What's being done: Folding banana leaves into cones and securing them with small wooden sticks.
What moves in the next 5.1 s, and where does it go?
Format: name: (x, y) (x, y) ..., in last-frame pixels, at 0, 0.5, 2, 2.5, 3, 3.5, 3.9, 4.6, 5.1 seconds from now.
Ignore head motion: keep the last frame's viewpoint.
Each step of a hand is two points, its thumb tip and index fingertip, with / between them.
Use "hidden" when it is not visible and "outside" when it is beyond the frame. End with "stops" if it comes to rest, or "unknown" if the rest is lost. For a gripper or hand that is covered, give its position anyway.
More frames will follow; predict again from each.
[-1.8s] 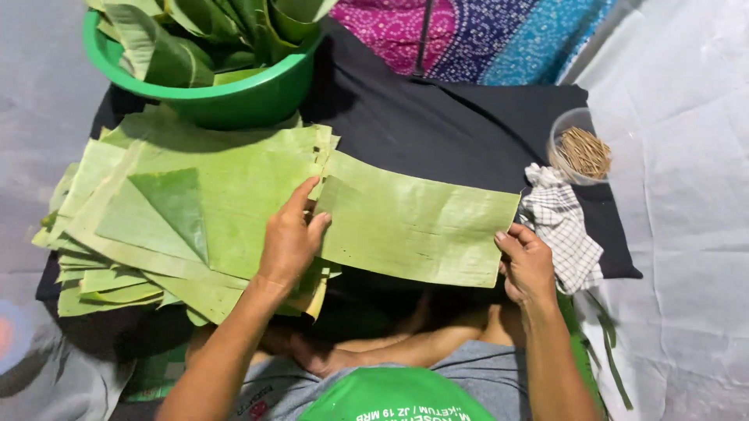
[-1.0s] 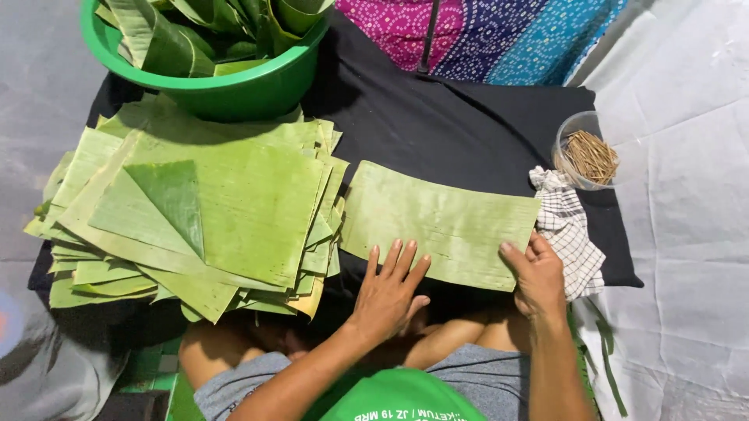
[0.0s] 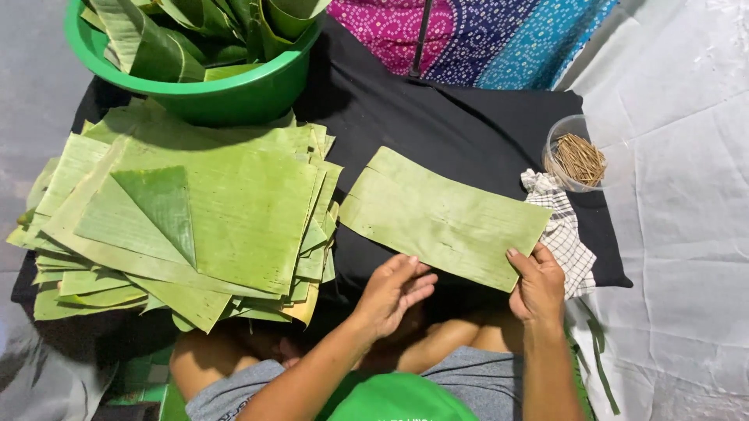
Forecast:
rectangular banana leaf piece: (444, 220) (442, 223) (436, 299) (453, 228) (437, 241) (438, 226) (426, 234) (432, 234) (440, 229)
left hand: (413, 259)/(418, 254) (402, 242)/(391, 228) (407, 308)/(413, 276) (401, 207)/(402, 159) (428, 282)/(449, 259) (448, 290)/(440, 244) (444, 222)/(440, 212) (436, 212)/(452, 205) (434, 193)/(444, 187)
right hand: (512, 249)/(524, 238) (513, 258)/(530, 234) (546, 260)/(484, 251) (543, 243)/(517, 216) (571, 240)/(514, 224) (503, 249)/(508, 228) (514, 262)/(488, 236) (483, 279)/(501, 237) (517, 236)/(538, 202)

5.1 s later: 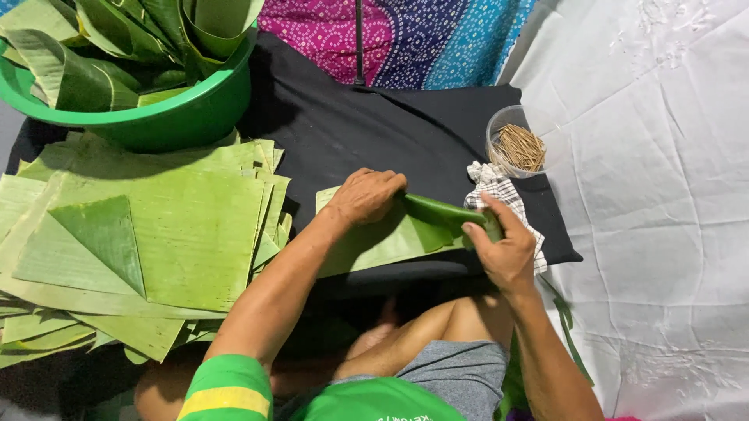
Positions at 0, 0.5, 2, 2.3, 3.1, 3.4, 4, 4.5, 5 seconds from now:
rectangular banana leaf piece: (398, 228) (399, 226) (392, 216) (391, 221) (390, 222) (392, 222) (409, 201) (409, 186) (394, 199)
white checkered cloth: (506, 208) (499, 201) (418, 185) (459, 181) (433, 186) (481, 200) (597, 201) (355, 208) (426, 152)
left hand: (391, 195)/(399, 187) (385, 204)/(380, 167) (339, 292)/(330, 258) (338, 291)/(332, 259) (335, 292)/(330, 261) (343, 289)/(343, 274) (331, 208)/(327, 195) (328, 226)/(306, 188) (325, 220)/(313, 195)
right hand: (468, 226)/(483, 192) (495, 225)/(514, 201) (390, 208)/(398, 182) (451, 193)/(451, 173) (417, 203)/(419, 177) (493, 196)/(494, 169) (601, 222)/(611, 203) (348, 243)/(345, 217) (408, 169)/(414, 149)

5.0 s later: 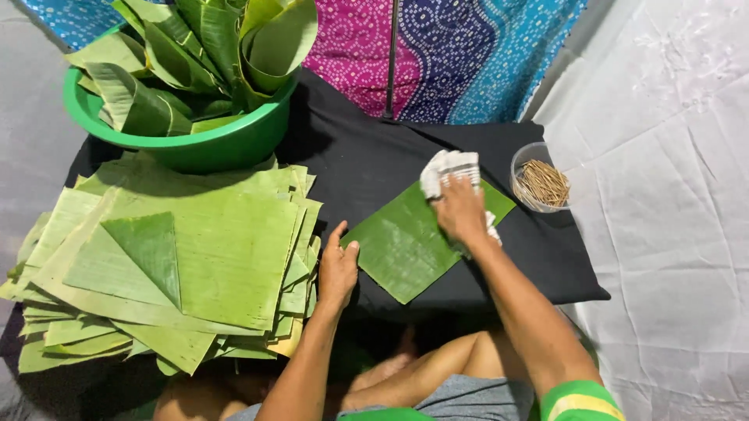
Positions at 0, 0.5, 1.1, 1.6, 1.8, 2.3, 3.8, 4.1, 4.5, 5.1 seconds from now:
rectangular banana leaf piece: (421, 232) (424, 232) (428, 233) (420, 238) (422, 221) (448, 244) (445, 289) (433, 282) (429, 288) (421, 263)
white checkered cloth: (454, 187) (438, 196) (417, 227) (527, 261) (549, 281) stops
left hand: (353, 249)/(343, 223) (352, 252)/(343, 226) (353, 253)/(346, 229) (349, 248)/(353, 224) (360, 233)/(378, 211) (364, 292)/(392, 290) (356, 294)/(353, 281) (398, 343)/(427, 306) (421, 326)/(451, 313) (431, 307)/(445, 275)
right hand: (435, 202)/(441, 183) (413, 215)/(419, 196) (392, 247)/(395, 223) (507, 274)/(497, 251) (488, 276)/(502, 240) (569, 235)/(510, 222) (522, 292)/(515, 274) (503, 309)/(499, 300) (493, 308)/(491, 312) (492, 280)/(492, 263)

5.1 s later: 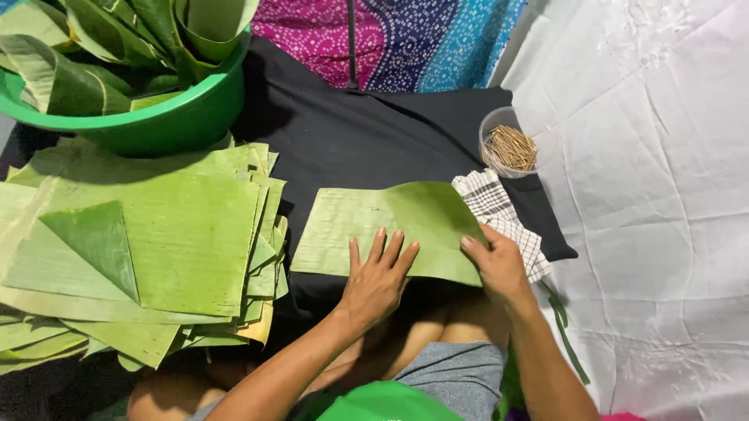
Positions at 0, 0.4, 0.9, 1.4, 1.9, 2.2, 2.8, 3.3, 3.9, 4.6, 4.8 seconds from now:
rectangular banana leaf piece: (392, 232) (379, 228) (382, 233) (394, 230) (388, 231) (377, 232) (367, 234) (365, 238) (372, 238) (388, 189) (389, 192)
left hand: (405, 274)/(416, 241) (428, 261)/(422, 232) (385, 208)/(414, 175) (383, 205)/(405, 198) (382, 199)/(393, 196) (374, 201)/(386, 196) (355, 207)/(378, 197) (357, 222)/(369, 206) (370, 236)/(372, 222) (376, 189)/(368, 190) (374, 197)/(362, 191)
right hand: (462, 242)/(462, 226) (468, 256)/(447, 223) (447, 240)/(428, 230) (451, 272)/(461, 204) (436, 247)/(468, 214) (404, 264)/(420, 224) (407, 259)/(396, 255) (429, 250)/(431, 249) (452, 246)/(435, 241) (431, 261)/(436, 227) (408, 243)/(426, 226)

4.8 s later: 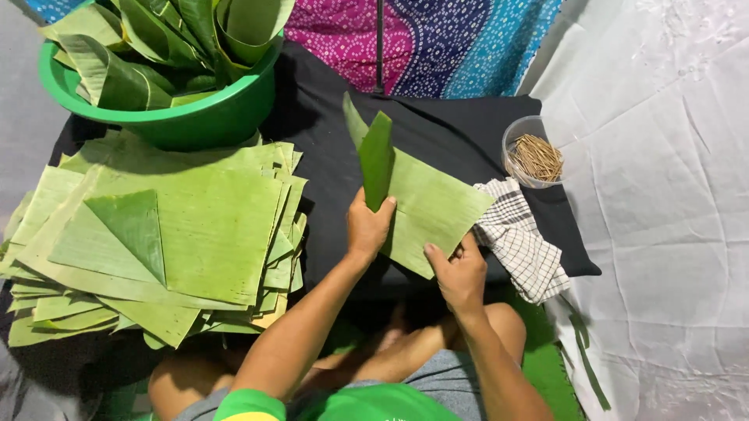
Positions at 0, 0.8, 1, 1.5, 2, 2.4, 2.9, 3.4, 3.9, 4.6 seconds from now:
rectangular banana leaf piece: (410, 196) (413, 183) (418, 181) (418, 194) (407, 215) (404, 229) (391, 205) (396, 217) (384, 226) (378, 231)
left hand: (394, 200)/(383, 194) (410, 222)/(400, 190) (413, 228)/(411, 197) (409, 239)/(414, 212) (411, 215)/(384, 148) (388, 234)/(394, 179) (392, 205)/(361, 158) (388, 234)/(387, 164) (379, 219)/(365, 171) (365, 224)/(348, 173)
right hand: (427, 248)/(445, 232) (438, 213)/(424, 186) (420, 215)/(440, 187) (412, 220)/(440, 194) (417, 239)/(412, 212) (424, 247)/(416, 215) (413, 256)/(407, 211) (397, 270)/(410, 224) (398, 252)/(412, 213) (407, 248)/(391, 230)

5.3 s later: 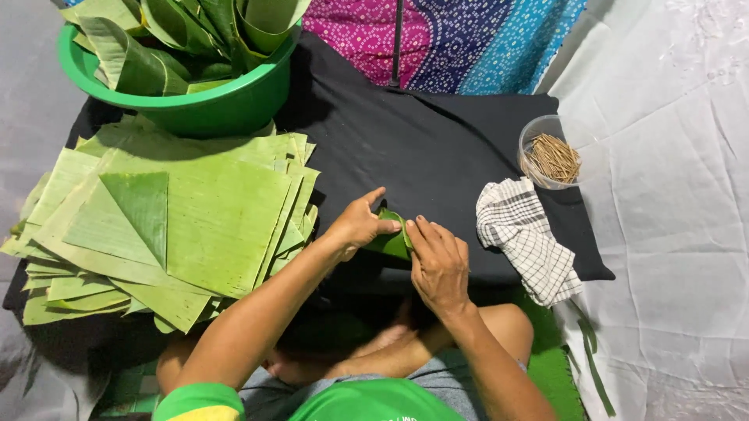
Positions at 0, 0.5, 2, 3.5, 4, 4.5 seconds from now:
left hand: (397, 227)/(379, 189) (388, 224)/(365, 168) (383, 231)/(369, 187) (381, 226)/(374, 185) (390, 234)/(377, 178) (393, 235)/(377, 177)
right hand: (413, 244)/(407, 221) (467, 237)/(467, 219) (429, 249)/(432, 234) (425, 263)/(424, 240) (439, 265)/(443, 223) (450, 245)/(448, 233)

